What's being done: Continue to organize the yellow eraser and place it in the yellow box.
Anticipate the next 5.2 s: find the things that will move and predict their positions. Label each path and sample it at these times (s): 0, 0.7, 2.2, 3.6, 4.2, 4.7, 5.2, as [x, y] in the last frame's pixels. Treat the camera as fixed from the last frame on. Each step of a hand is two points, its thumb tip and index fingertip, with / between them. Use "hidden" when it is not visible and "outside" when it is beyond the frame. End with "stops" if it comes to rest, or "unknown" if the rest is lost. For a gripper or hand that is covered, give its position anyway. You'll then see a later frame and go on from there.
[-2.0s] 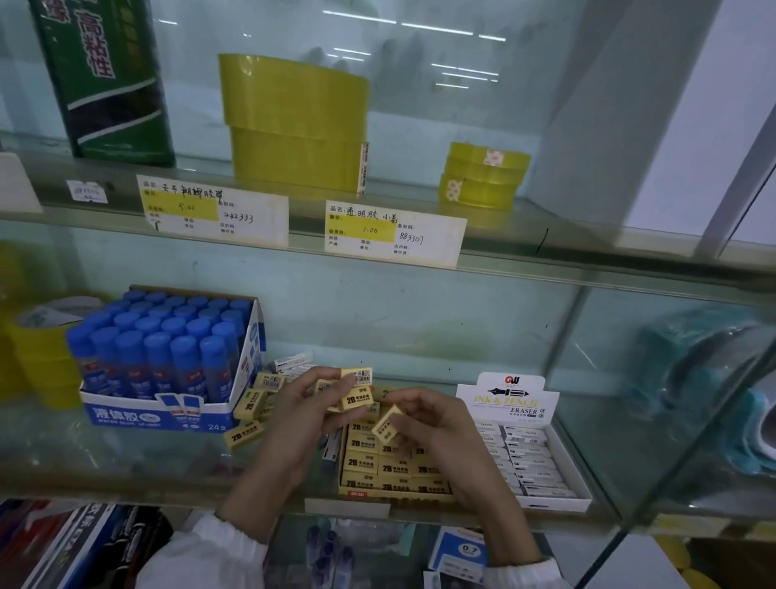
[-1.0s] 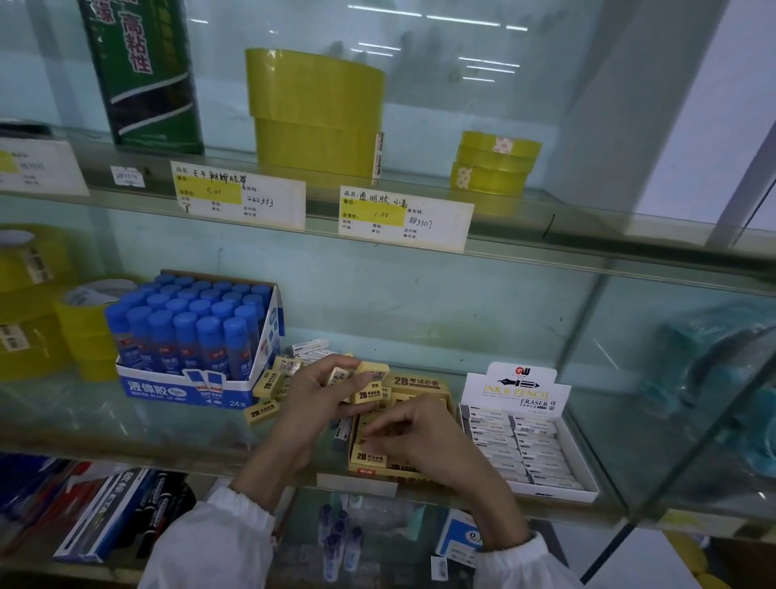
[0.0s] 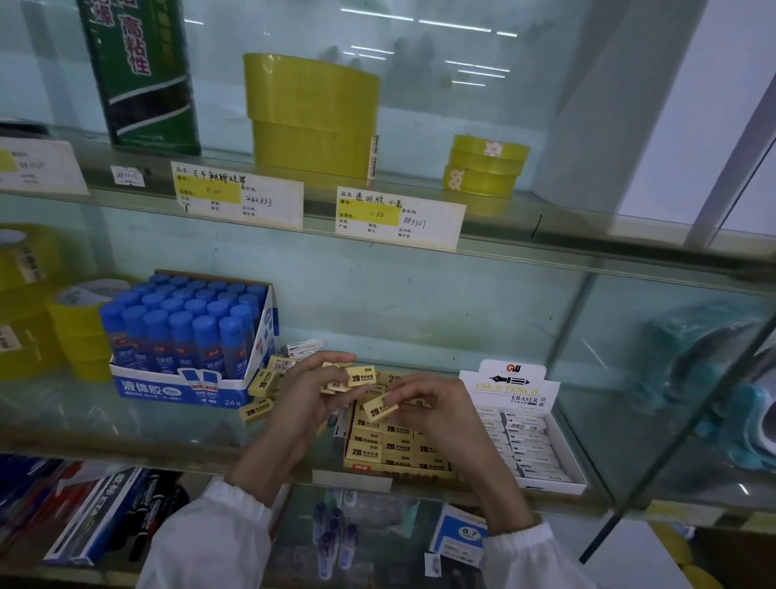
yellow 2B eraser: [380, 407] [365, 434] stops
yellow 2B eraser: [360, 375] [368, 380] [368, 384] [367, 419] stops
yellow 2B eraser: [336, 386] [342, 390] [343, 398] [358, 377] [398, 440] [398, 455] [397, 456]
left hand: [349, 382]/[357, 366] [355, 378]/[360, 369] [363, 373]/[371, 359] [358, 397]/[358, 360] [351, 397]/[362, 365] [349, 382]/[358, 360] [278, 400]/[280, 363]
right hand: [389, 415]/[386, 402] [379, 430]/[369, 425] [361, 394]/[360, 355] [393, 398]/[387, 394] [405, 423]/[404, 426] [403, 445]/[394, 440] [356, 369]/[344, 352]

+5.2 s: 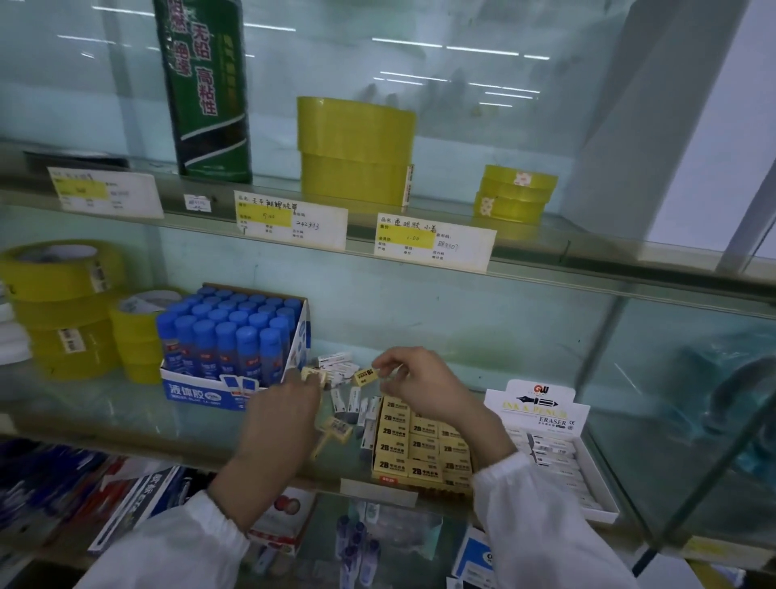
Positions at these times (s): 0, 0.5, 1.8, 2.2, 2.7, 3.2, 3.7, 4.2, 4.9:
yellow 2B eraser: hidden hidden hidden hidden hidden [448, 337] [454, 357] [443, 392] [435, 423]
yellow 2B eraser: hidden hidden hidden hidden hidden [415, 336] [422, 363] [410, 371] [406, 391]
left hand: [310, 409]/[312, 374] [302, 419]/[313, 382] [313, 384]/[327, 376] [336, 409]/[317, 412] [328, 412]/[309, 425] [406, 357]/[415, 362] [418, 343]/[432, 359] [410, 375]/[412, 370] [404, 391]/[405, 388]
right hand: [384, 382]/[373, 365] [352, 377]/[366, 362] [358, 335]/[352, 332] [345, 420]/[347, 414] [344, 417]/[348, 407] [419, 344]/[426, 342] [423, 379]/[421, 344] [444, 391]/[432, 372] [438, 443]/[435, 423]

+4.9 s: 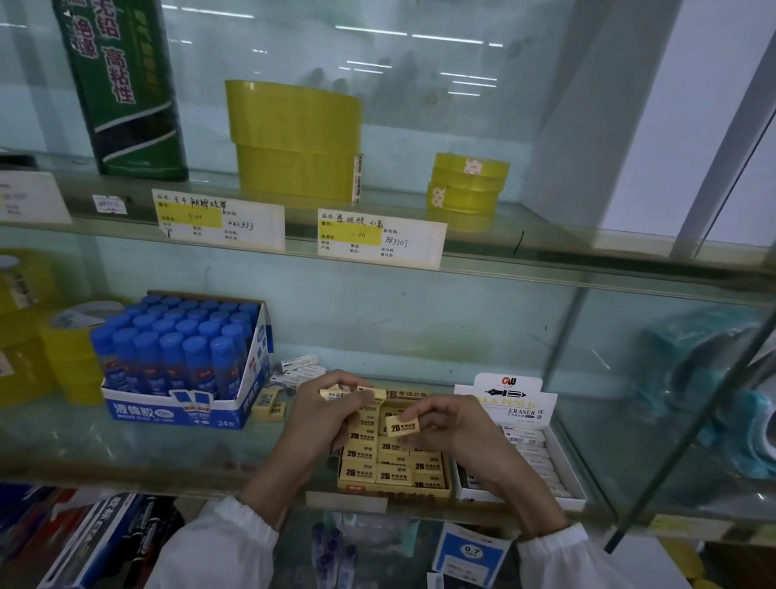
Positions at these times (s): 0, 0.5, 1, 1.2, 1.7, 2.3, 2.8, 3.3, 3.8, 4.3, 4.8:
yellow 2B eraser: [403, 425] [392, 455] stops
yellow 2B eraser: [371, 393] [376, 400] [393, 413] [400, 413] [394, 437] stops
yellow 2B eraser: hidden hidden hidden hidden [337, 422] [371, 413] [372, 414] [402, 406] [404, 410] [396, 421] [392, 423]
left hand: [370, 393]/[371, 390] [376, 413]/[368, 397] [385, 425]/[382, 412] [394, 412]/[393, 398] [345, 386]/[354, 395] [364, 374]/[377, 371] [366, 358]/[375, 363] [366, 380]/[378, 391] [360, 380]/[368, 396] [362, 388]/[366, 385] [363, 390]/[368, 384]
right hand: [406, 445]/[403, 424] [397, 458]/[388, 441] [400, 425]/[397, 392] [409, 410]/[402, 406] [399, 428]/[395, 428] [380, 424]/[380, 378] [375, 426]/[381, 409] [402, 423]/[409, 405] [413, 405]/[411, 391] [402, 412]/[394, 405] [403, 418]/[385, 412]

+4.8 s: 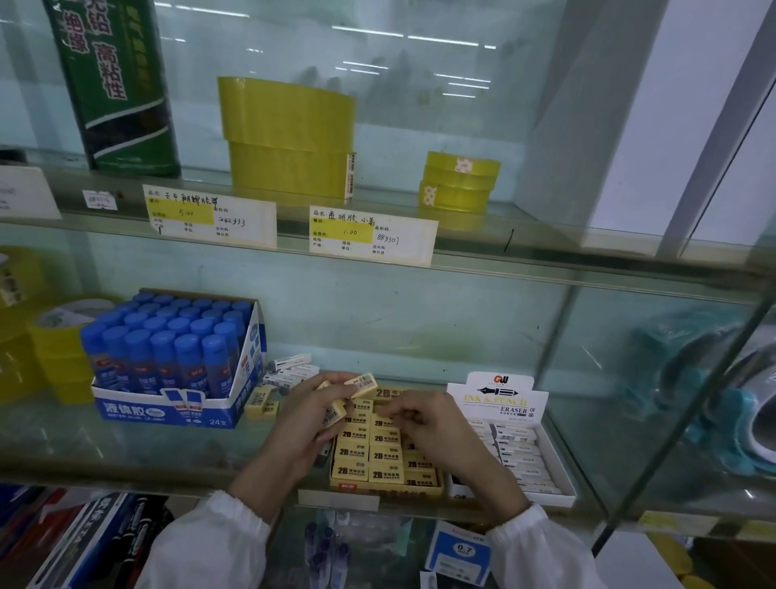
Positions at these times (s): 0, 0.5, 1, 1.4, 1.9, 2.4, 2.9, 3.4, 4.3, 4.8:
yellow 2B eraser: [360, 386] [385, 399] [389, 401] [385, 407] hidden hidden hidden hidden [388, 408] [388, 408]
yellow 2B eraser: hidden [342, 395] [340, 403] [339, 387] [364, 402] [376, 393] [371, 406] [393, 422] [420, 455] [420, 458]
yellow 2B eraser: [335, 412] [331, 416] [328, 419] [330, 415] [341, 432] [343, 434] [342, 431] [336, 396] [367, 389] [400, 394]
left hand: [356, 388]/[361, 383] [373, 412]/[373, 394] [332, 409]/[346, 385] [339, 388]/[346, 370] [374, 388]/[378, 390] [368, 382]/[384, 395] [356, 378]/[373, 381] [328, 412]/[343, 378] [362, 396]/[367, 376] [387, 420]/[392, 394]
right hand: [396, 416]/[378, 410] [389, 409]/[383, 396] [400, 412]/[394, 383] [394, 410]/[385, 405] [372, 414]/[373, 377] [389, 389]/[382, 388] [380, 411]/[374, 396] [388, 432]/[374, 412] [418, 446]/[411, 442] [410, 402]/[402, 376]

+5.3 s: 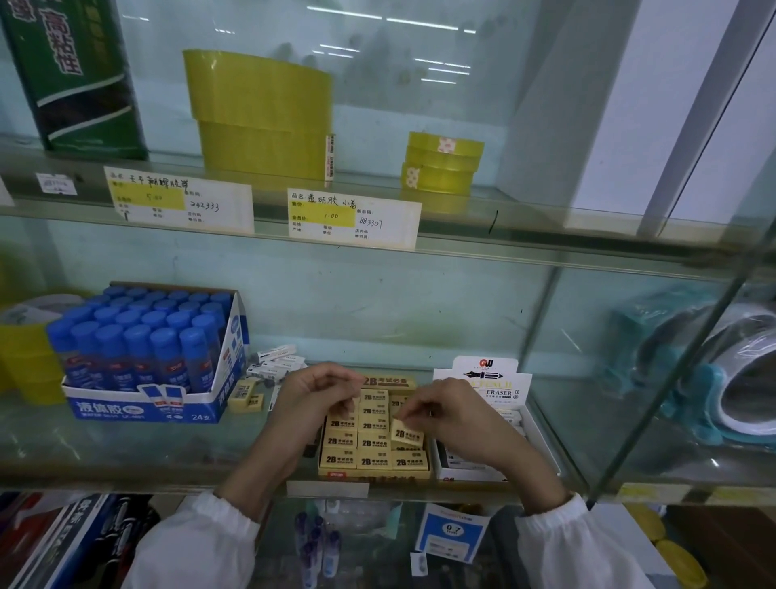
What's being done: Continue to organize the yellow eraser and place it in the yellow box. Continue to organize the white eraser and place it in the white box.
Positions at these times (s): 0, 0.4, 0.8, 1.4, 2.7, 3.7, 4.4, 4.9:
white eraser: hidden hidden hidden hidden [384, 381] [444, 391] [486, 410] [487, 409]
left hand: [354, 390]/[360, 383] [353, 390]/[361, 384] [306, 357]/[321, 342] [273, 380]/[289, 358] [388, 359]/[368, 344] [379, 371]/[343, 348] [389, 378]/[368, 378] [381, 367]/[361, 365]
right hand: [408, 418]/[397, 418] [407, 432]/[395, 428] [406, 415]/[393, 414] [409, 402]/[396, 402] [376, 401]/[387, 400] [453, 374]/[457, 375] [466, 374]/[472, 381] [466, 372]/[474, 379]

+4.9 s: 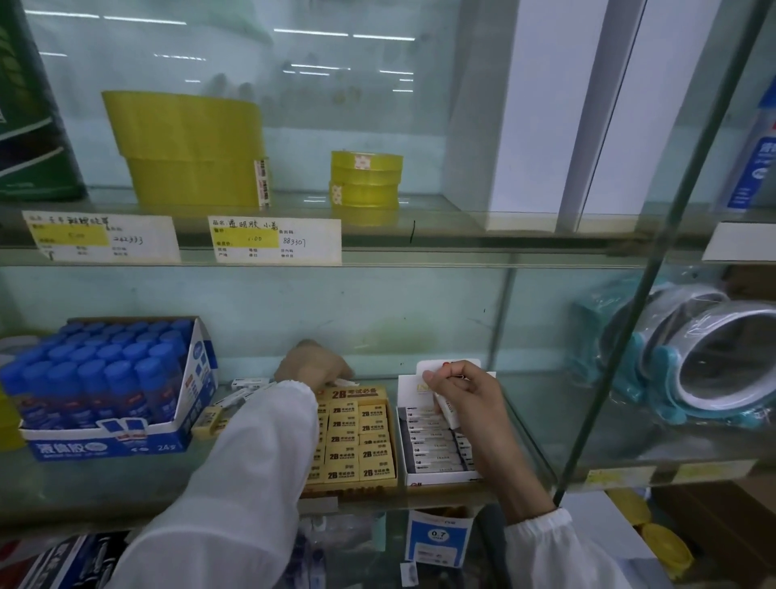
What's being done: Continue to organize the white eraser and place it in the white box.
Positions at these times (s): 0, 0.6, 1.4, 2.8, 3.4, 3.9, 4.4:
white eraser: [446, 410] [448, 409] [460, 400] [477, 452] stops
white eraser: hidden hidden [374, 367] [414, 418] [427, 422] [468, 424] [469, 433]
white eraser: hidden hidden [354, 381] [374, 396] [375, 400] [368, 385] [397, 405]
left hand: [351, 379]/[332, 378] [347, 382]/[334, 384] [380, 367]/[389, 370] [398, 402]/[403, 403] [406, 419]/[408, 409] [381, 380]/[397, 397] [400, 413]/[401, 393]
right hand: [426, 376]/[434, 383] [428, 374]/[435, 381] [455, 411]/[448, 397] [488, 436]/[479, 437] [441, 425]/[444, 401] [477, 413]/[470, 411] [475, 431]/[472, 437]

